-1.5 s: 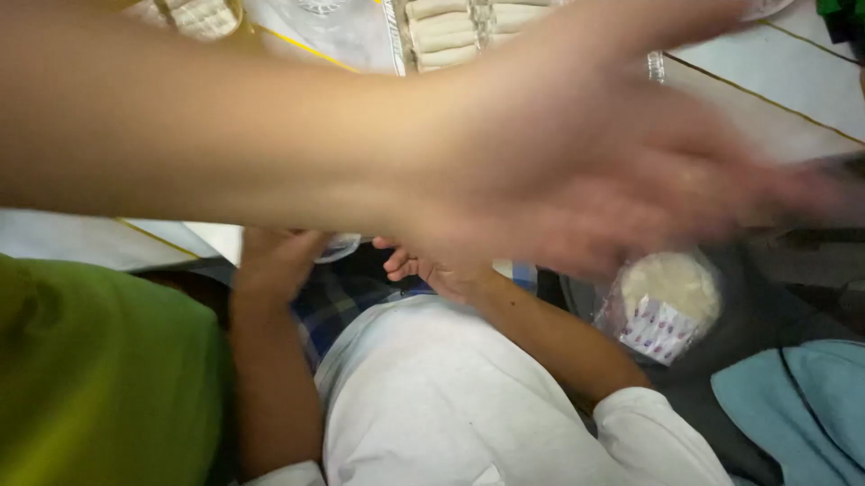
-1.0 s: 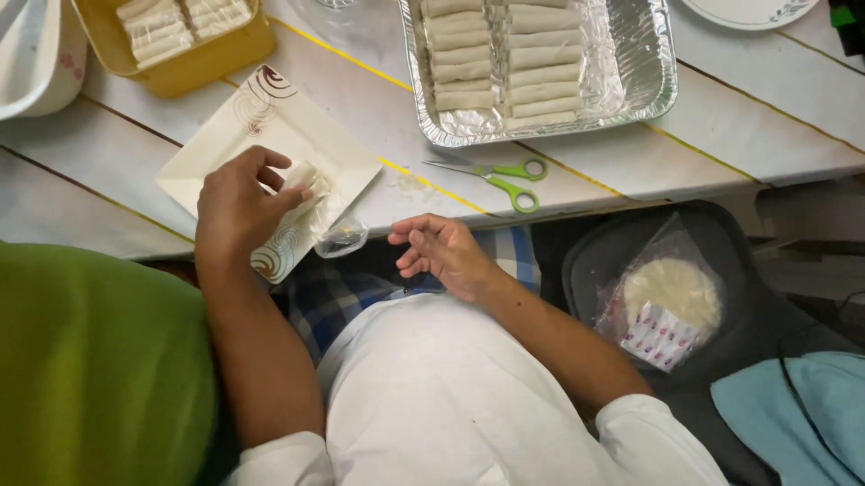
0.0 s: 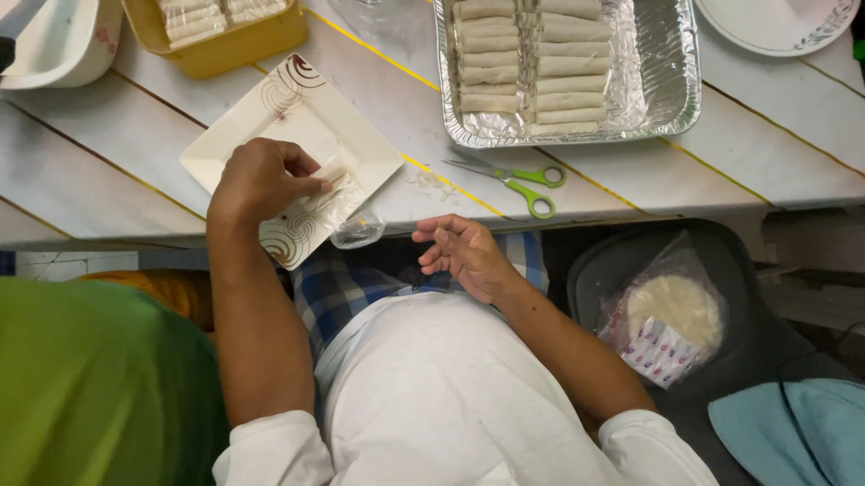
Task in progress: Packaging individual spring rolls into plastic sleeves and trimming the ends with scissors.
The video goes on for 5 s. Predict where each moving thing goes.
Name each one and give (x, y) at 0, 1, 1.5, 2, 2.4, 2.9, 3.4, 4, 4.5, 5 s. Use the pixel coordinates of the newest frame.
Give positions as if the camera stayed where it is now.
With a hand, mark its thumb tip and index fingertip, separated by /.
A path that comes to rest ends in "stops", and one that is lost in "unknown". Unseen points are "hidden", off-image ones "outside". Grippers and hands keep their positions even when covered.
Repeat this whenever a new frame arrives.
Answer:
white spring roll: (327, 173) (326, 172) (300, 151) (368, 192) (382, 203) (382, 207) (383, 210) (375, 212) (379, 217) (382, 220)
left hand: (320, 188)/(315, 174) (320, 188)/(312, 173) (307, 155)/(292, 146) (369, 187)/(374, 174) (386, 197)/(383, 194) (391, 202)/(377, 201) (398, 207)/(389, 198) (390, 207)/(379, 197) (394, 214)/(386, 201) (399, 222)/(391, 208)
right hand: (436, 230)/(420, 225) (431, 237)/(419, 229) (431, 239)/(421, 229) (418, 231)/(424, 198) (420, 218)/(417, 197) (414, 224)/(423, 199) (415, 211)/(418, 199) (414, 216)/(418, 188) (410, 225)/(416, 202) (410, 223)/(413, 206)

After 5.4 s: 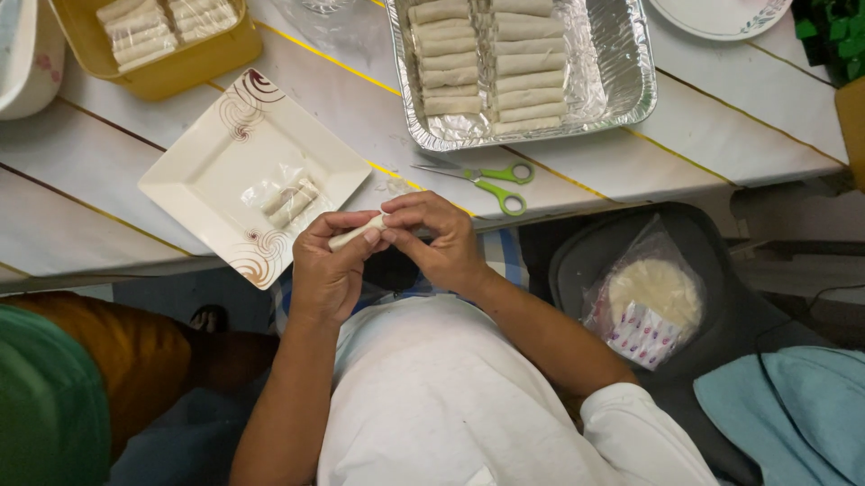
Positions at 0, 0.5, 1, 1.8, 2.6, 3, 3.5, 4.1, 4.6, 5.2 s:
green-handled scissors: (476, 175) (476, 175) (476, 175) (480, 175) (500, 199) (476, 233) (428, 261) stops
left hand: (377, 233)/(365, 220) (374, 232)/(370, 222) (386, 241)/(380, 229) (379, 237)/(370, 216) (367, 241)/(352, 220) (377, 228)/(365, 207) (386, 227)/(371, 208) (385, 232)/(373, 213) (385, 234)/(375, 215) (398, 235)/(383, 209)
right hand: (384, 234)/(383, 217) (389, 249)/(388, 204) (393, 251)/(391, 218) (512, 204)/(512, 179) (530, 224)/(523, 197) (490, 272)/(486, 238) (443, 315)/(434, 269) (438, 308)/(431, 265) (440, 310)/(433, 269) (445, 300)/(435, 265)

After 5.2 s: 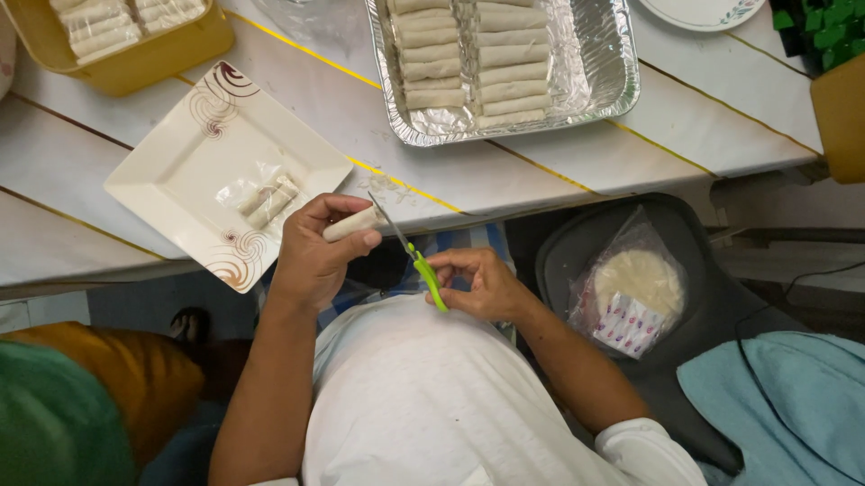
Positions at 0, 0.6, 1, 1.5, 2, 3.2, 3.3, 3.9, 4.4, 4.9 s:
green-handled scissors: (415, 254) (416, 249) (414, 254) (413, 254) (410, 254) (442, 176) (420, 177) (411, 158) (436, 200) (410, 242)
left hand: (381, 232)/(365, 206) (368, 214)/(361, 198) (369, 213)/(364, 199) (368, 219)/(364, 207) (366, 219)/(362, 208) (390, 225)/(374, 201) (385, 217)/(372, 196) (376, 215)/(368, 198) (362, 208)/(360, 190) (367, 209)/(362, 194)
right hand: (430, 297)/(420, 262) (427, 300)/(419, 262) (426, 304)/(416, 264) (424, 304)/(414, 266) (423, 302)/(413, 267) (410, 222)/(435, 164) (396, 213)/(420, 159) (405, 198)/(426, 154) (429, 247)/(434, 202) (424, 294)/(418, 248)

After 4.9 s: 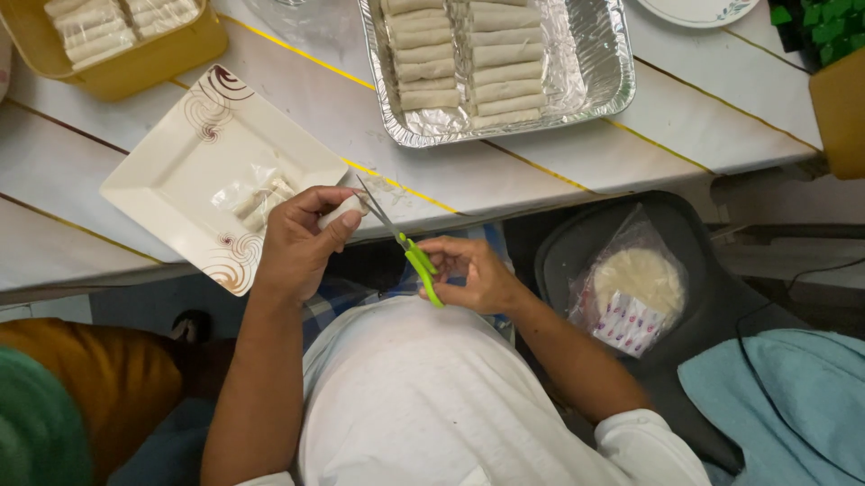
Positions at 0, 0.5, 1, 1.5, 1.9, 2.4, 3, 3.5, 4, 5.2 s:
white spring roll: (342, 212) (344, 218) (344, 218) (344, 218) (338, 220) (337, 222) (342, 226) (344, 231) (354, 229) (335, 233)
green-handled scissors: (406, 243) (403, 243) (403, 243) (415, 225) (436, 177) stops
left hand: (361, 210)/(356, 195) (365, 216)/(360, 201) (361, 217)/(362, 205) (357, 213)/(363, 203) (350, 222)/(347, 199) (359, 230)/(345, 202) (365, 232)/(353, 209) (368, 231)/(362, 212) (360, 225)/(367, 217) (348, 230)/(348, 212)
right hand: (420, 294)/(413, 249) (416, 291)/(409, 247) (417, 290)/(408, 250) (432, 263)/(427, 233) (471, 203)/(466, 179) (478, 189)/(474, 182) (377, 231)/(374, 205) (370, 229)/(369, 216) (368, 235)/(371, 213) (372, 236)/(372, 215)

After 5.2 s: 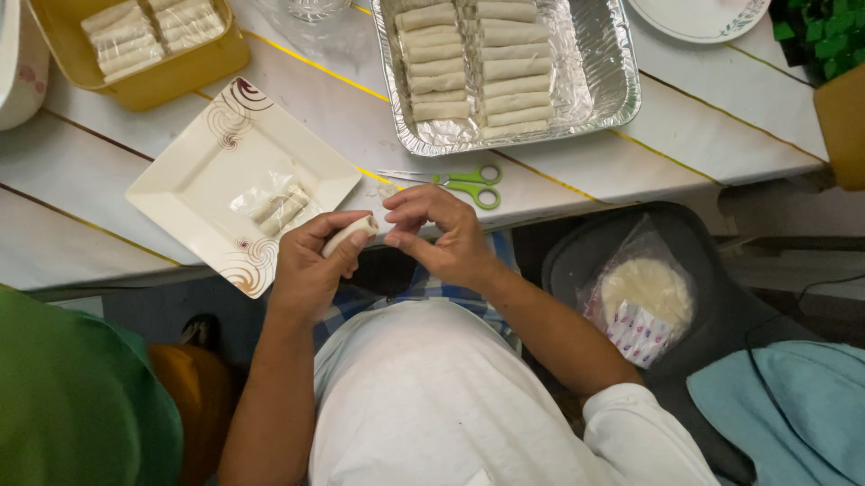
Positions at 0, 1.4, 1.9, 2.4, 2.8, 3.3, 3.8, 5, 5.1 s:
left hand: (362, 233)/(363, 216) (379, 247)/(373, 222) (379, 249)/(371, 224) (381, 250)/(367, 225) (373, 247)/(363, 226) (366, 247)/(358, 222) (357, 255)/(349, 229) (335, 257)/(322, 236) (337, 257)/(324, 238)
right hand: (386, 238)/(387, 218) (379, 247)/(380, 230) (379, 239)/(379, 233) (375, 241)/(371, 218) (375, 240)/(371, 218) (379, 257)/(370, 209) (372, 248)/(368, 219) (349, 258)/(343, 228) (353, 255)/(345, 233)

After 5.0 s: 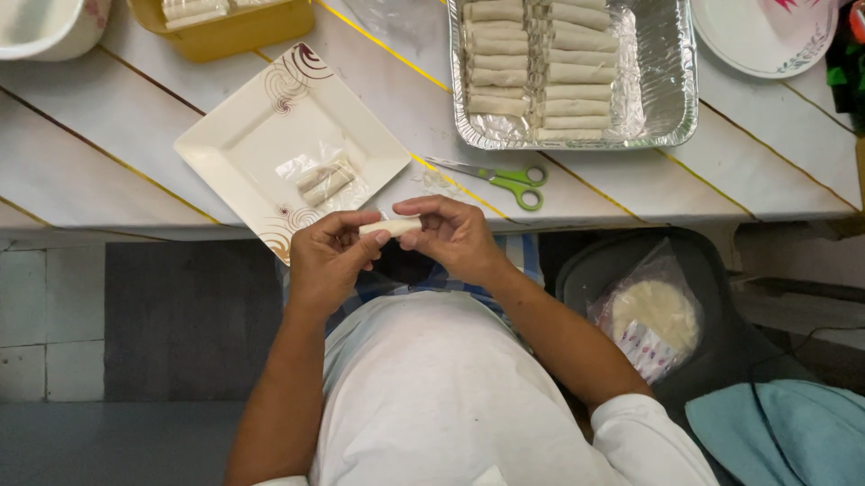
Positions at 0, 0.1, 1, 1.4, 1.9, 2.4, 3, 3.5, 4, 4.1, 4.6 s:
white spring roll: (389, 227) (393, 230) (385, 240) (393, 223) (398, 191) (374, 163) (326, 169) (322, 183) stops
clear plastic sleeve with spring rolls: (322, 180) (322, 180) (322, 180) (322, 180) (327, 186) (322, 195) (322, 195) (322, 195) (336, 199) stops
left hand: (385, 235)/(373, 213) (386, 236)/(374, 216) (388, 248)/(374, 223) (291, 180)/(278, 161) (301, 177)/(298, 157) (278, 171)/(265, 165) (335, 183)/(316, 176) (320, 193)/(310, 187) (309, 195)/(309, 185) stops
right hand: (401, 238)/(398, 208) (404, 236)/(398, 213) (394, 251)/(391, 228) (407, 224)/(401, 210) (404, 206)/(410, 180) (383, 176)/(396, 166) (327, 224)/(338, 194) (379, 221)/(371, 197) (378, 214)/(373, 205) (380, 214)/(375, 207) (378, 216)/(373, 213)

